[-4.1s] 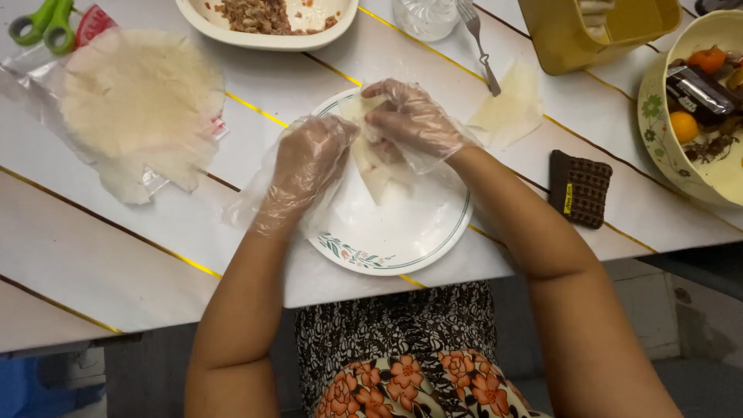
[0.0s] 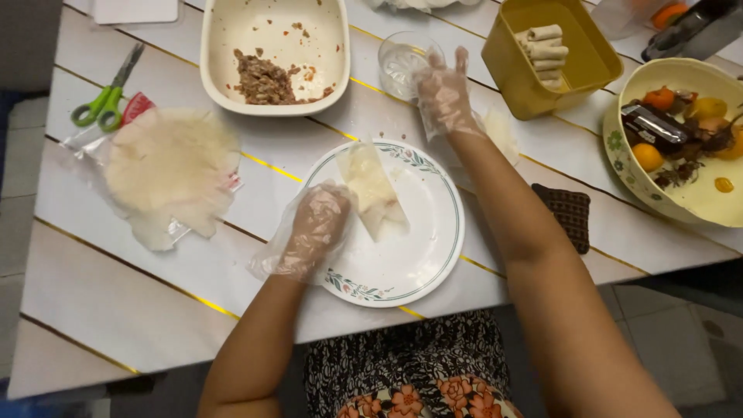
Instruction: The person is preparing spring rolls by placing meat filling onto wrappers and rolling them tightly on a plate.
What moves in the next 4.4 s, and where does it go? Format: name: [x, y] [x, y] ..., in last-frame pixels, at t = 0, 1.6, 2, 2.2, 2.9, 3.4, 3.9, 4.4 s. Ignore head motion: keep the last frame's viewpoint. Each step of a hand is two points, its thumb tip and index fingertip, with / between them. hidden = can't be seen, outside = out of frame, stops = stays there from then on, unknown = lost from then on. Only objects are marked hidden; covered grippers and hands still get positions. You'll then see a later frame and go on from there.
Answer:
left hand: [314, 187]/[327, 184] [324, 172]/[335, 156] [335, 188]/[343, 189] [341, 183]/[339, 187] [355, 201]/[365, 197] [371, 220]/[371, 214] [377, 229]/[374, 210] [379, 224]/[374, 207]
right hand: [465, 46]/[436, 51] [410, 143]/[380, 136] [418, 178]/[388, 166] [423, 159]/[398, 166] [405, 178]/[384, 182] [417, 224]/[385, 212] [405, 216]/[390, 208] [413, 228]/[393, 215]

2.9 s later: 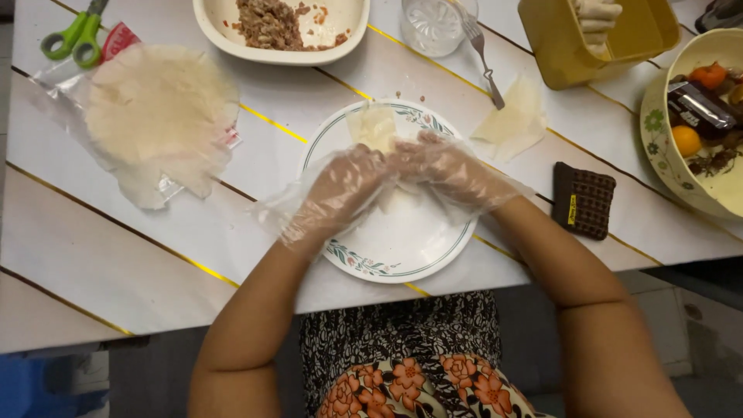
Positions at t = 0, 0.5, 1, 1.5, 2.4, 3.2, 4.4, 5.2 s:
left hand: [364, 167]/[376, 164] [379, 189]/[379, 182] [385, 199]/[383, 178] [388, 193]/[383, 174] [395, 179]/[387, 179] [394, 171]/[385, 173] [380, 187]/[372, 182] [378, 177]/[369, 177]
right hand: [419, 144]/[396, 147] [429, 196]/[395, 181] [419, 187]/[403, 178] [426, 201]/[404, 185] [400, 167]/[404, 164] [409, 171]/[402, 155] [403, 186]/[400, 176] [387, 169]/[384, 163]

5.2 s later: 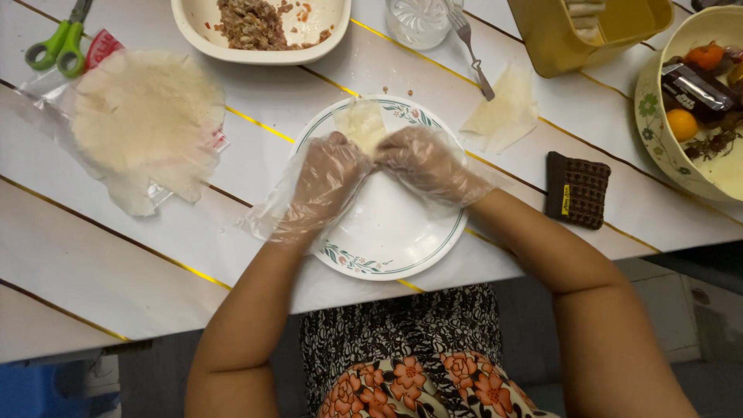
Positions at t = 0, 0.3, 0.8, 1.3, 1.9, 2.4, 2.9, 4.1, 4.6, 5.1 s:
left hand: [367, 172]/[358, 171] [363, 173]/[353, 175] [357, 150]/[357, 152] [317, 184]/[326, 153] [356, 143]/[346, 152] [346, 144]/[340, 158] [331, 127]/[332, 137] [351, 146]/[347, 152] [349, 141]/[343, 156] [364, 154]/[361, 154]
right hand: [375, 163]/[372, 157] [387, 167]/[380, 160] [377, 154]/[369, 148] [374, 133]/[368, 127] [373, 149]/[371, 152] [372, 150]/[371, 143] [370, 153]/[371, 146] [365, 145]/[365, 141] [374, 150]/[371, 141] [372, 157]/[373, 149]

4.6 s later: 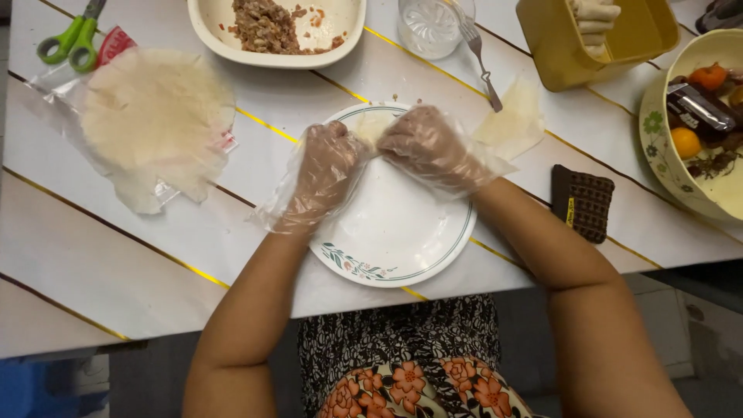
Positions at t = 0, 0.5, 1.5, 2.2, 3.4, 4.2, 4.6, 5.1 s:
spring roll (filled wrapper): [371, 135] [376, 144] [375, 148] [384, 151] [380, 143] [398, 149] stops
left hand: [359, 146]/[353, 161] [374, 160]/[371, 160] [363, 156]/[362, 150] [376, 167]/[368, 169] [376, 167]/[377, 141] [388, 160]/[391, 139] [391, 159]/[390, 140] [394, 156]/[395, 147]
right hand: [384, 156]/[382, 147] [383, 162]/[383, 155] [381, 152]/[382, 150] [388, 156]/[389, 152] [383, 146]/[378, 134] [398, 146]/[395, 131] [397, 166]/[392, 141] [397, 162]/[397, 141]

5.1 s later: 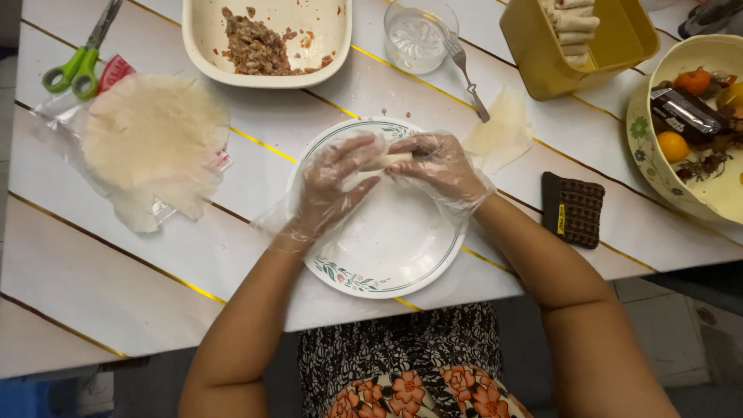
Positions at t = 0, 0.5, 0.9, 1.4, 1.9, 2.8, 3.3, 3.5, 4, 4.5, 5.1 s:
spring roll (filled wrapper): [387, 161] [385, 163] [382, 159] [380, 159] [374, 153] outside outside hidden hidden hidden hidden
thin round spring roll wrapper: [156, 142] [156, 142] [156, 142] [156, 142] [156, 142] [156, 142] [156, 142] [156, 142] [156, 142] [128, 137] [151, 129]
left hand: [380, 171]/[379, 162] [384, 170]/[382, 158] [379, 164]/[367, 148] [384, 171]/[381, 149] [370, 161]/[367, 142] [309, 129]/[308, 110] [268, 108]/[269, 93] [108, 73]/[93, 58] [61, 161]/[35, 150] [86, 170]/[61, 156] [25, 169]/outside
right hand: [383, 176]/[384, 156] [387, 174]/[383, 155] [392, 166]/[388, 150] [403, 163]/[396, 151] [657, 80]/[644, 43] outside outside outside [207, 153]/[193, 149] [152, 180]/[132, 158] [116, 122]/[127, 124]

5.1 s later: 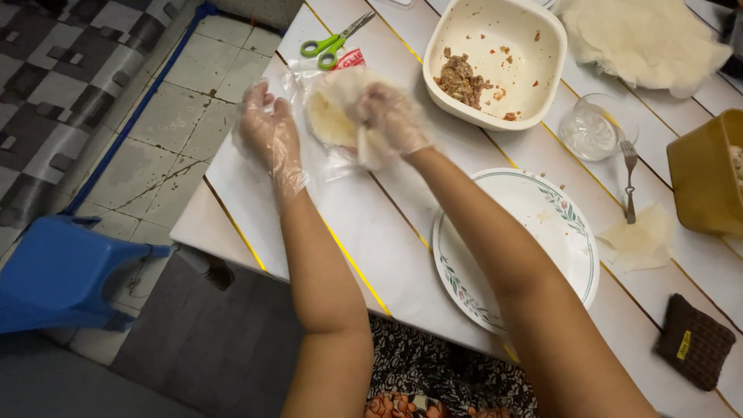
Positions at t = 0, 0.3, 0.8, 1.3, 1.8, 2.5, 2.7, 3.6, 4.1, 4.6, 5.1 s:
thin round spring roll wrapper: [369, 114] [370, 91] [369, 110] [373, 113] [376, 100] [373, 92] [375, 88] [410, 108] [426, 98] stops
left hand: [278, 104]/[267, 87] [313, 95]/[303, 84] [329, 93]/[309, 67] [340, 97]/[343, 84] [349, 99]/[342, 87] [340, 87]/[333, 64] [336, 85]/[323, 65] [417, 95]/[426, 68] [453, 109]/[484, 84] [467, 95]/[499, 75] [469, 92]/[487, 80]
right hand: [358, 98]/[357, 103] [393, 78]/[392, 87] [388, 107]/[397, 68] [409, 69]/[398, 64] [415, 84]/[422, 59] [427, 53]/[433, 35] [422, 38]/[423, 23] [632, 111]/[618, 104] [656, 90]/[658, 91] [651, 84]/[665, 80] [686, 60]/[667, 61]

